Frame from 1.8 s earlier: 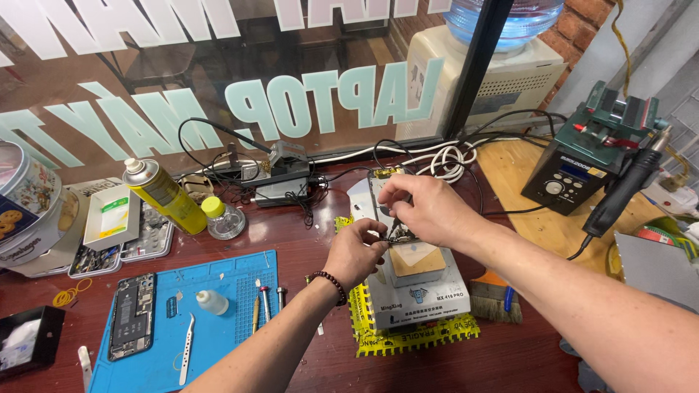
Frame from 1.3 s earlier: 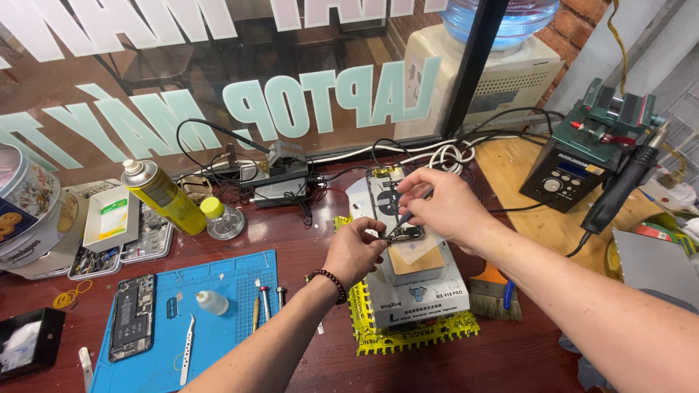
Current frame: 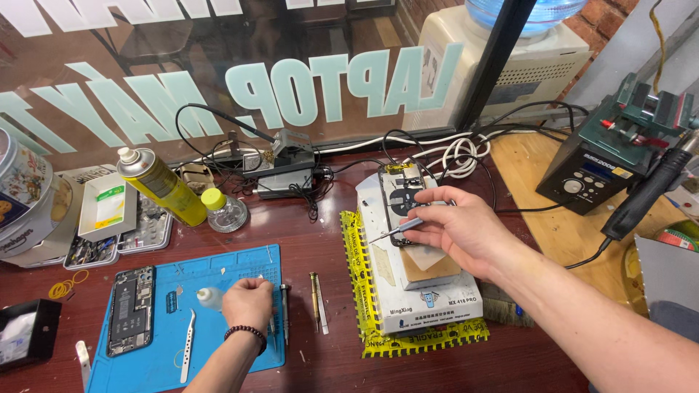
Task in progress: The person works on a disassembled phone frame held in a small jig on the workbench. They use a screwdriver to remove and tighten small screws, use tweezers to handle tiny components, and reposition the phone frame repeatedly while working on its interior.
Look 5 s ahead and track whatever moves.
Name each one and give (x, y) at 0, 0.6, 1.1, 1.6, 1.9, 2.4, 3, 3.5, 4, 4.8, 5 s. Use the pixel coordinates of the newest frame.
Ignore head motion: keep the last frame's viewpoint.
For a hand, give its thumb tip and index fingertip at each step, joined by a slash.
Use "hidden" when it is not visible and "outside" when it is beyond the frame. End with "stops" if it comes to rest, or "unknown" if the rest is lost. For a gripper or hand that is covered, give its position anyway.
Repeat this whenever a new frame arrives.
silver precision screwdriver: (402, 227) (412, 223) (463, 213) (442, 225) hidden hidden hidden hidden hidden hidden hidden
left hand: (267, 285)/(267, 287) (247, 290)/(238, 277) (284, 277)/(276, 275) (382, 234)/(378, 228) (394, 252)/(389, 235) (396, 253)/(394, 244) (397, 250)/(392, 246) (389, 252)/(387, 246) (393, 243)/(385, 242) (395, 254)/(388, 238) (397, 249)/(393, 244)
right hand: (420, 207)/(416, 200) (430, 202)/(426, 194) (478, 189)/(476, 174) (428, 236)/(424, 217) (417, 250)/(414, 229) (420, 253)/(422, 236) (419, 255)/(420, 237) (416, 252)/(418, 235) stops

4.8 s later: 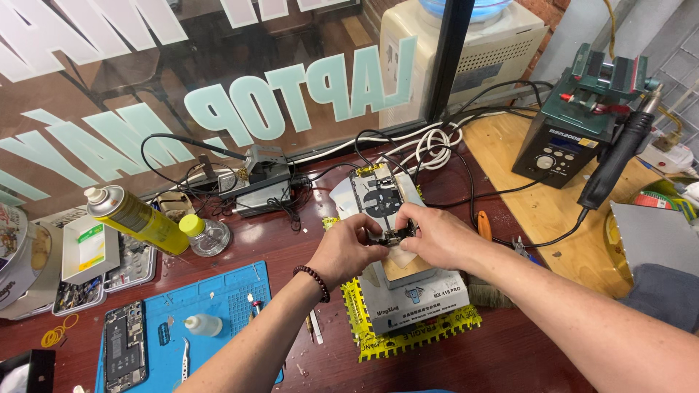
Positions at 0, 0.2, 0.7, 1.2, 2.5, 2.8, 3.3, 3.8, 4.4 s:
disassembled phone frame: (380, 203) (380, 204) (382, 204) (382, 203) (385, 204) (385, 204) (386, 203) (385, 204) (393, 210)
silver precision screwdriver: hidden hidden hidden hidden (481, 243) (474, 252) (468, 250) (470, 256) (476, 253)
left hand: (383, 253)/(375, 238) (385, 248)/(381, 243) (387, 250)/(380, 238) (387, 249)/(390, 234) (382, 250)/(378, 220) (398, 247)/(394, 226) (398, 250)/(399, 235) (400, 238)/(401, 233) (375, 232)/(372, 234)
right hand: (404, 245)/(405, 228) (403, 243)/(403, 228) (401, 230)/(407, 229) (406, 237)/(405, 229) (432, 218)/(420, 214) (424, 224)/(412, 218) (426, 210)/(415, 212) (416, 224)/(408, 217) (430, 221)/(426, 223)

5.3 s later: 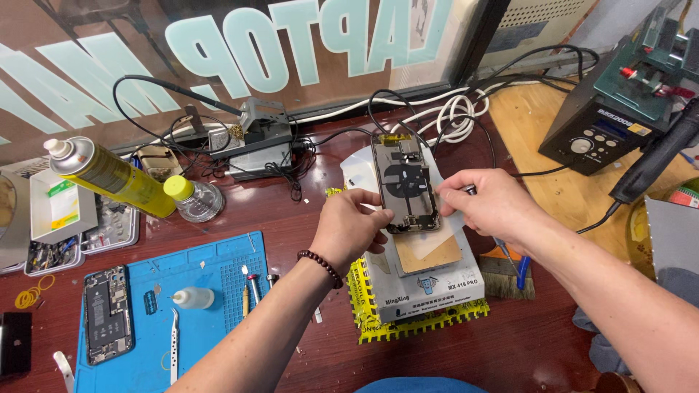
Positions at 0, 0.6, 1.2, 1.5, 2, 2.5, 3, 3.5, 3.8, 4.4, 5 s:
silver precision screwdriver: (497, 239) (320, 219) (291, 255) (291, 261) (289, 283) stops
gold precision screwdriver: hidden (303, 304) (303, 304) (318, 241) (410, 228) (467, 180) (477, 184) (448, 191) (440, 193) stops
left hand: (394, 211)/(388, 206) (331, 235)/(328, 245) (309, 266)/(301, 268) (320, 240)/(316, 241) (378, 221)/(375, 216) (368, 218)/(371, 231) (382, 200)/(380, 210) (398, 195)/(390, 196) stops
right hand: (444, 193)/(438, 197) (378, 178)/(370, 157) (413, 203)/(402, 198) (399, 209)/(394, 201) (391, 188)/(388, 190) (461, 144)/(452, 153) (451, 166)/(455, 162) (425, 176)/(431, 137) (420, 179)/(424, 140) stops

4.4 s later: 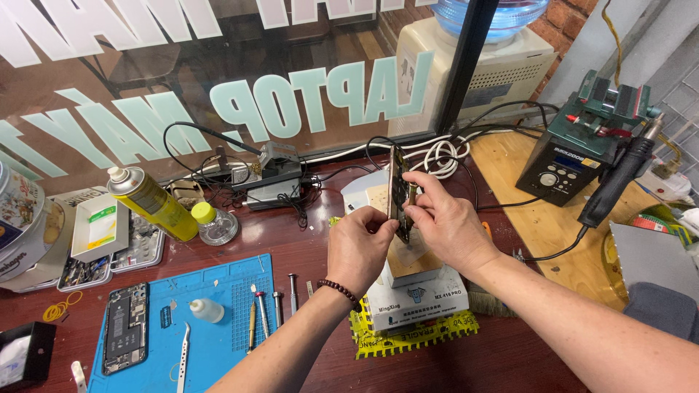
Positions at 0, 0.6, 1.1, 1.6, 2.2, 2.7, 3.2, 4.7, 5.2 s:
disassembled phone frame: (399, 194) (398, 195) (398, 190) (399, 190) (399, 192) (396, 191) (392, 205) (395, 211) (395, 211)
gold precision screwdriver: (412, 198) (413, 198) (400, 198) hidden hidden hidden (433, 205) (444, 202) (414, 214)
left hand: (394, 221)/(386, 222) (394, 220)/(386, 222) (396, 222)/(389, 224) (394, 220)/(386, 221) (392, 221)/(383, 221) (388, 220)/(381, 223) (379, 238)/(377, 248) (251, 273)/(249, 270) (349, 247)/(354, 246)
right hand: (410, 209)/(409, 174) (410, 208)/(411, 175) (396, 206)/(393, 185) (395, 207)/(395, 196) (397, 210)/(399, 202) (401, 209)/(392, 204) (426, 198)/(426, 190) (448, 198)/(453, 174) (408, 218)/(409, 205)

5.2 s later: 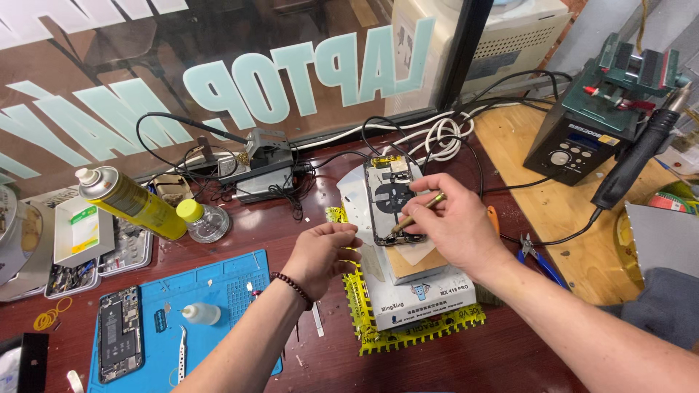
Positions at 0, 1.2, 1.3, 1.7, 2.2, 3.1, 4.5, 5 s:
disassembled phone frame: (393, 199) (392, 198) (392, 198) (392, 197) (392, 196) (392, 195) (404, 192) (403, 189)
gold precision screwdriver: (418, 213) (444, 209) (454, 207) (451, 209) (435, 202) (422, 199) (461, 200) (446, 202)
left hand: (349, 235)/(353, 233) (379, 239)/(377, 223) (391, 243)/(382, 226) (401, 246)/(400, 221) (399, 245)/(400, 229) (403, 245)/(408, 228) (398, 218)/(392, 210) (395, 206)/(391, 203)
right hand: (410, 205)/(410, 191) (439, 199)/(440, 186) (453, 197)/(453, 180) (449, 203)/(449, 190) (437, 185)/(434, 172) (417, 184)/(409, 178) (460, 184)/(463, 176) (437, 195)/(443, 174)

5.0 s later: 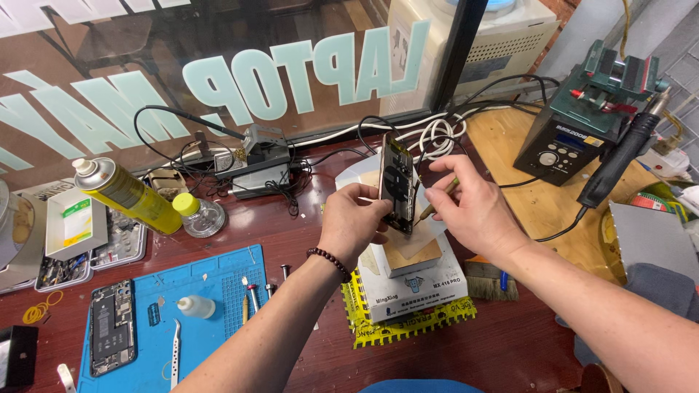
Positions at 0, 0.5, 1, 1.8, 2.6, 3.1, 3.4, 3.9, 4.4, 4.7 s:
gold precision screwdriver: (439, 200) (405, 176) (381, 177) (381, 174) hidden hidden hidden (377, 195) (373, 194) (368, 194)
left hand: (389, 204)/(385, 201) (374, 194)/(375, 193) (379, 189)/(380, 188) (377, 186)/(382, 185) (375, 191)/(384, 185) (379, 210)/(393, 188) (377, 213)/(391, 190) (376, 211)/(381, 187) (373, 208)/(380, 186) (368, 207)/(377, 187)
right hand: (430, 193)/(436, 172) (390, 185)/(395, 174) (386, 183)/(389, 171) (386, 178)/(388, 169) (375, 191)/(375, 177) (380, 196)/(379, 184) (386, 195)/(380, 183) (385, 195)/(391, 180) (384, 190)/(389, 182) (380, 189)/(378, 184)

